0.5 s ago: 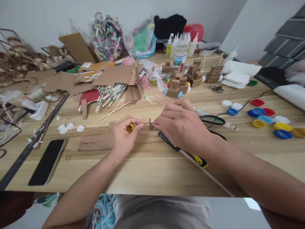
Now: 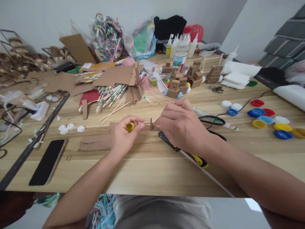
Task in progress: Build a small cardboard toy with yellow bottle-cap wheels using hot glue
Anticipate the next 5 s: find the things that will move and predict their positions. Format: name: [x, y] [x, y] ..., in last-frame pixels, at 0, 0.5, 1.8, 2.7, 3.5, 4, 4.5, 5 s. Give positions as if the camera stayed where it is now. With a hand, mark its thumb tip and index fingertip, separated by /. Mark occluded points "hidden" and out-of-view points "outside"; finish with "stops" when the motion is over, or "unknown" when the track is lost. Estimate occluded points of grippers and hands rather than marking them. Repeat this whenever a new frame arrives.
cardboard axle bracket with skewer and yellow wheel: [153, 125] [154, 124] [152, 125] [158, 121] [155, 122] stops
yellow bottle cap: [131, 126] [142, 121] [144, 123] [147, 117] [146, 120] stops
left hand: [146, 121]/[141, 121] [140, 121]/[144, 114] [151, 127]/[147, 119] [141, 117]/[136, 118] [150, 126]/[145, 112] [149, 127]/[146, 116] [149, 129]/[147, 117] [148, 129]/[145, 113]
right hand: [159, 118]/[160, 130] [158, 117]/[160, 129] [158, 119]/[157, 131] [158, 115]/[159, 125] [157, 116]/[157, 126] [155, 119]/[156, 128] stops

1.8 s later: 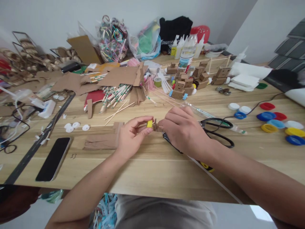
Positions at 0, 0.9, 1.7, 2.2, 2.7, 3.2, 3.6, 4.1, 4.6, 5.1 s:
black hot glue gun: [171, 142] [171, 142] [171, 142] [171, 142] [171, 142] [171, 142] [171, 142] [171, 142] [171, 142] [195, 149]
cardboard axle bracket with skewer and yellow wheel: [157, 126] [163, 122] [160, 123] [160, 125] [160, 126] [160, 125] [161, 124] [160, 123] [183, 101] [202, 89]
yellow bottle cap: [150, 124] [152, 118] [151, 121] [150, 122] [150, 123] [150, 122] [150, 121] [149, 120] [169, 97] [186, 83]
left hand: [156, 128]/[152, 119] [146, 118]/[141, 118] [156, 127]/[150, 112] [155, 128]/[151, 117] [154, 130]/[153, 117] [154, 130]/[150, 114] [153, 130]/[146, 115] [154, 131]/[147, 116] [155, 131]/[155, 128] [187, 141]/[186, 143]
right hand: [163, 120]/[162, 132] [163, 116]/[164, 126] [162, 117]/[162, 127] [160, 120]/[161, 129] [159, 123]/[161, 130] [160, 122]/[162, 129] [160, 121]/[162, 128] [160, 121]/[161, 128] [180, 99]/[182, 107] [197, 87]/[202, 97]

